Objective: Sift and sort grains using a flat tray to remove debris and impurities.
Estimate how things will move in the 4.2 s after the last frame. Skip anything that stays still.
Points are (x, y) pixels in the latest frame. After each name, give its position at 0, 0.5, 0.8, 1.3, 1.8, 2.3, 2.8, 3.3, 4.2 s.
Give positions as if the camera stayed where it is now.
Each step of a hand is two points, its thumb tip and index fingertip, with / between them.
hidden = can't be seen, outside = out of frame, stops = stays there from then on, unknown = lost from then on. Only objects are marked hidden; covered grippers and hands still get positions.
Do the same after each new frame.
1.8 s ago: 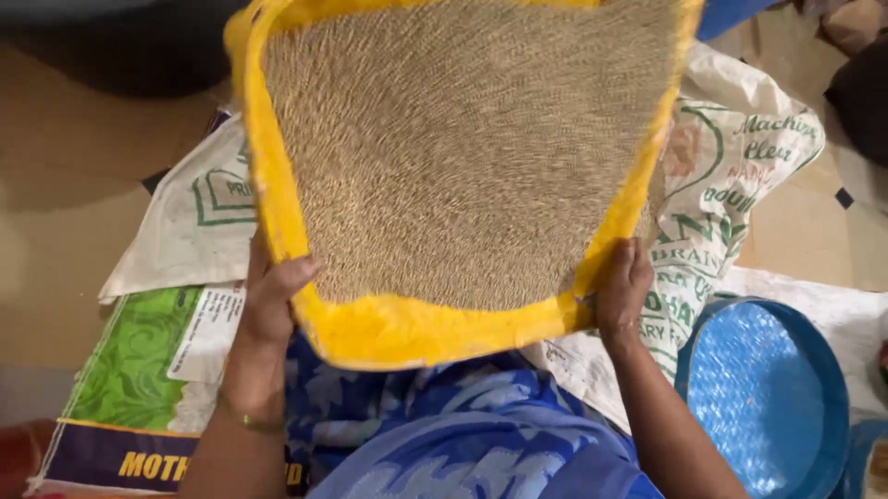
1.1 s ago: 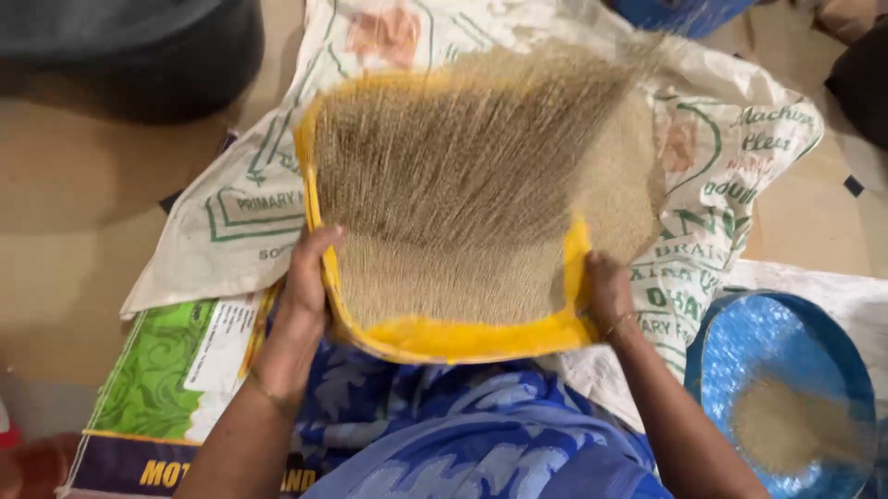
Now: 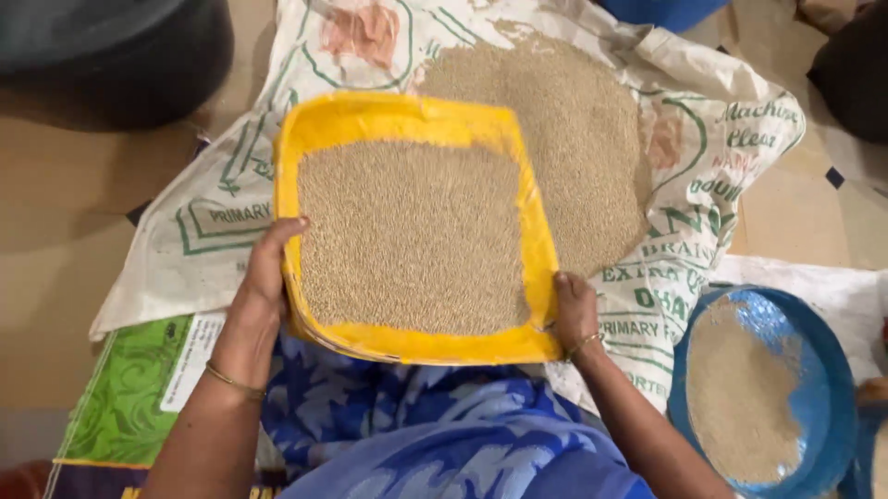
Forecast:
yellow woven winnowing tray: (413, 230) (460, 212) (489, 149) (472, 167) (497, 165) (486, 181) (460, 157) (483, 164) (507, 156)
left hand: (298, 213)/(315, 209) (349, 194)/(370, 192) (333, 210)/(341, 174) (330, 230)/(333, 175) (396, 170)/(393, 125) (367, 158)/(385, 156) (325, 180)/(332, 129) (360, 172)/(379, 160) (408, 142)/(411, 119)
right hand: (563, 269)/(554, 281) (612, 250)/(597, 270) (649, 243)/(632, 256) (631, 248)/(615, 262) (621, 250)/(607, 260) (619, 258)/(606, 275) (603, 241)/(592, 254) (633, 238)/(617, 254) (624, 217)/(613, 233)

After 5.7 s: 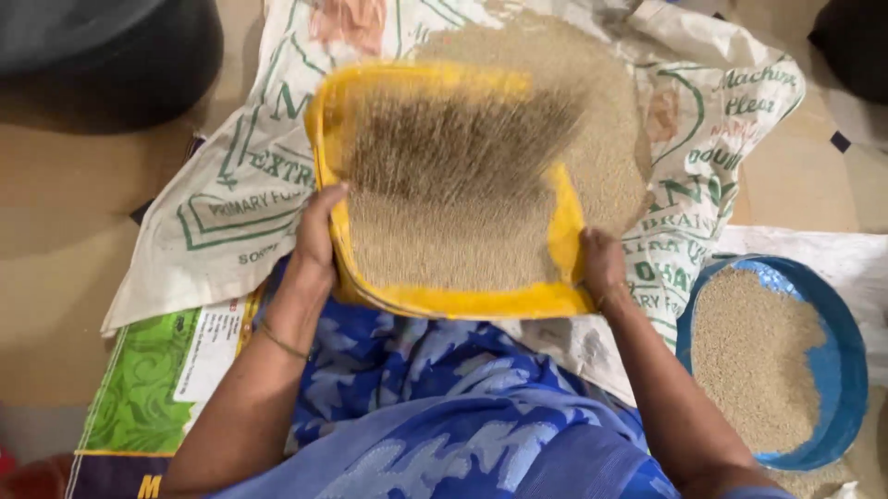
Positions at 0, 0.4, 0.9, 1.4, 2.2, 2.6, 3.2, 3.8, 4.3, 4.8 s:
yellow woven winnowing tray: (444, 191) (520, 118) (450, 175) (480, 134) (460, 213) (504, 137) (436, 193) (470, 196) (448, 210) (493, 188)
left hand: (346, 181)/(354, 168) (411, 141)/(391, 78) (340, 153)/(371, 148) (352, 188)/(349, 135) (364, 196)/(380, 192) (405, 136)/(404, 111) (334, 198)/(344, 186) (351, 202)/(362, 189) (352, 193)/(366, 185) (392, 180)/(394, 165)
right hand: (590, 228)/(588, 243) (636, 210)/(619, 217) (585, 258)/(575, 269) (635, 214)/(620, 224) (603, 245)/(591, 261) (625, 211)/(615, 224) (581, 243)/(572, 253) (630, 239)/(614, 254) (590, 239)/(580, 257) (615, 227)/(609, 242)

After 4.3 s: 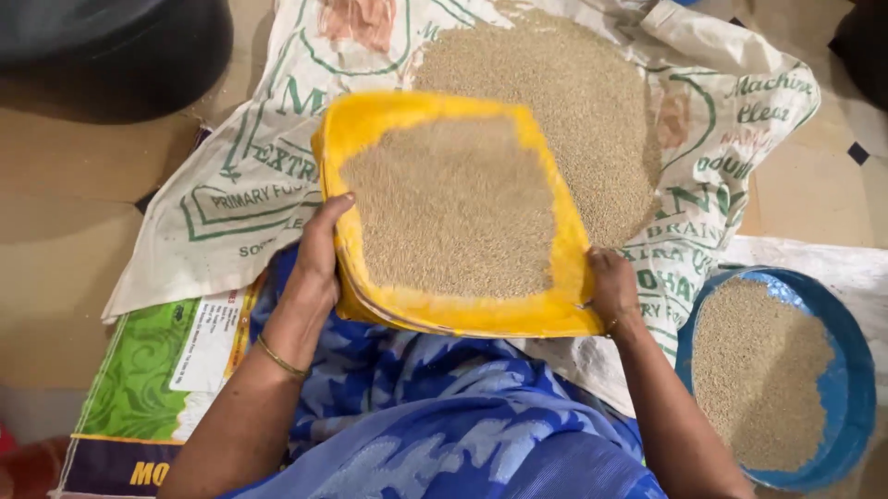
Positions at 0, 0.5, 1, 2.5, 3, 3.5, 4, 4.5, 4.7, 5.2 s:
yellow woven winnowing tray: (447, 216) (493, 195) (429, 216) (501, 156) (426, 207) (448, 187) (438, 169) (503, 130) (488, 188) (425, 202)
left hand: (348, 198)/(364, 190) (391, 185)/(394, 170) (322, 213)/(333, 197) (398, 142)/(397, 121) (326, 183)/(337, 176) (341, 178)/(350, 160) (320, 179)/(330, 160) (398, 128)/(385, 85) (388, 173)/(389, 155) (317, 199)/(328, 184)
right hand: (590, 250)/(580, 268) (617, 238)/(610, 253) (574, 255)/(567, 271) (632, 214)/(621, 229) (562, 249)/(557, 262) (597, 225)/(592, 237) (592, 222)/(584, 232) (627, 216)/(613, 231) (616, 235)/(610, 249) (573, 242)/(564, 256)

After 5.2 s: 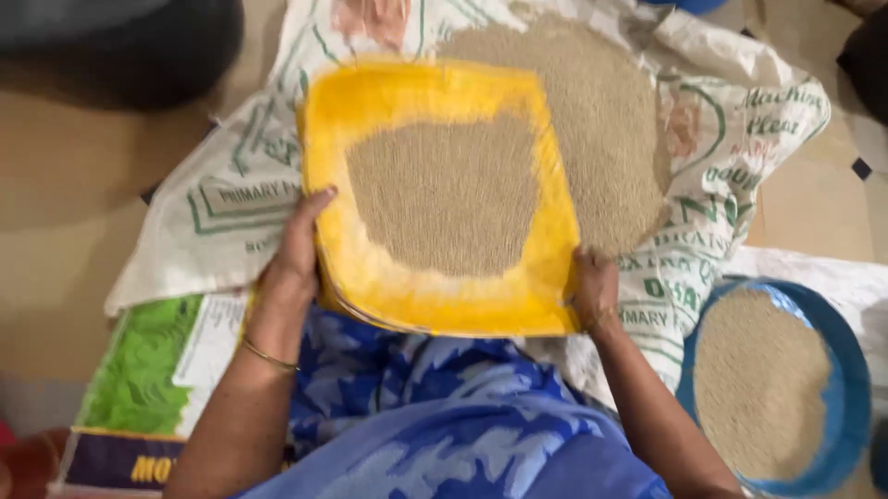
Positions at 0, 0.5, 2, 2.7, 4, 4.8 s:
yellow woven winnowing tray: (437, 201) (463, 204) (437, 203) (467, 176) (426, 170) (461, 177)
left hand: (330, 194)/(341, 178) (355, 182)/(374, 173) (342, 166)/(353, 161) (342, 176)/(361, 168) (316, 145)/(345, 141) (333, 181)/(349, 155)
right hand: (583, 247)/(573, 260) (611, 236)/(604, 251) (573, 250)/(564, 264) (623, 234)/(610, 253) (570, 251)/(564, 265) (622, 232)/(610, 250)

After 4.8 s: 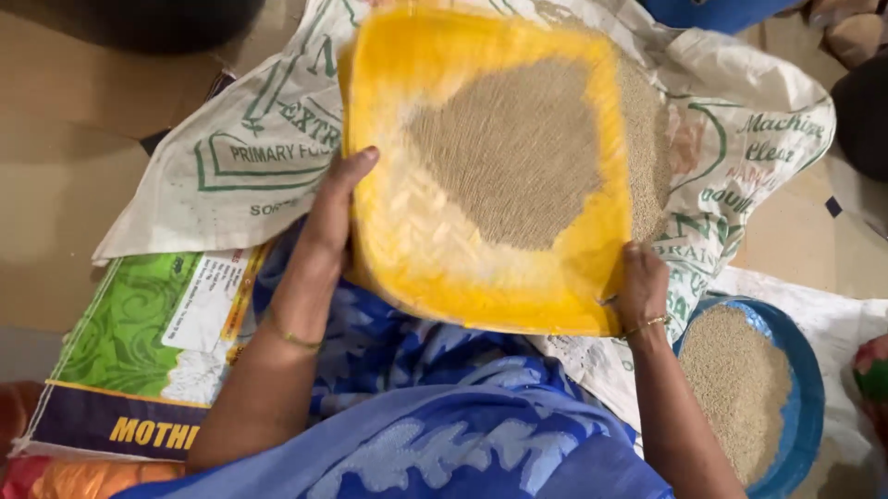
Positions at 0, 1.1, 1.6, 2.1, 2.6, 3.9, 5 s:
yellow woven winnowing tray: (486, 172) (488, 185) (452, 142) (463, 182) (445, 188) (477, 113) (524, 128)
left hand: (369, 158)/(381, 136) (386, 145)/(401, 140) (348, 138)/(352, 109) (362, 154)/(378, 144) (357, 148)/(373, 145) (348, 149)/(339, 79) (434, 128)/(413, 56)
right hand: (629, 244)/(615, 260) (609, 251)/(599, 261) (588, 233)/(580, 245) (603, 232)/(598, 246) (580, 227)/(577, 239) (624, 200)/(612, 214) (629, 219)/(614, 232)

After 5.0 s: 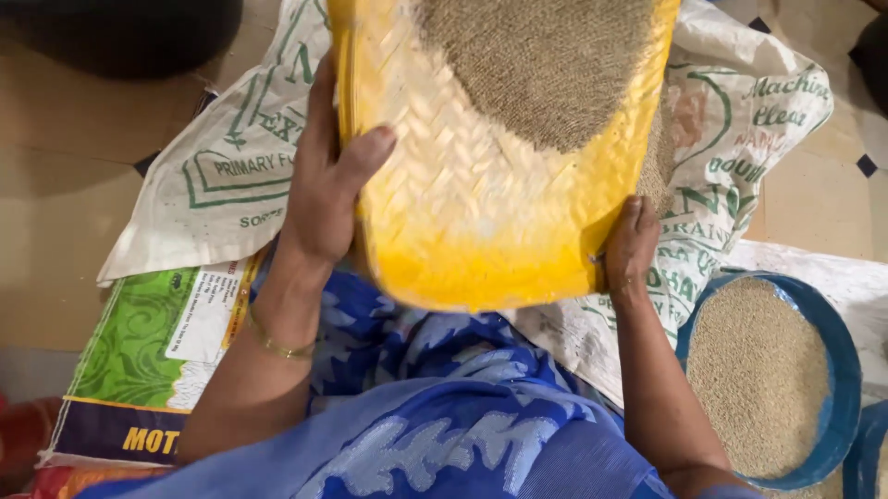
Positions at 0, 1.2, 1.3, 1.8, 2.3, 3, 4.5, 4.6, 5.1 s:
yellow woven winnowing tray: (499, 118) (448, 150) (446, 180) (431, 167) (505, 133) (549, 244) (617, 278) (618, 279) (610, 286)
left hand: (378, 133)/(359, 60) (336, 151)/(345, 133) (341, 165)/(351, 152) (332, 147)/(348, 135) (408, 125)/(401, 79) (464, 240)/(469, 206) (542, 218)/(543, 219) stops
right hand: (630, 201)/(616, 216) (604, 190)/(602, 203) (599, 209)/(598, 222) (580, 210)/(580, 223) (637, 213)/(625, 223) (657, 282)/(664, 261) (655, 348)/(653, 319) (657, 340)/(658, 314) (603, 277)/(605, 269)

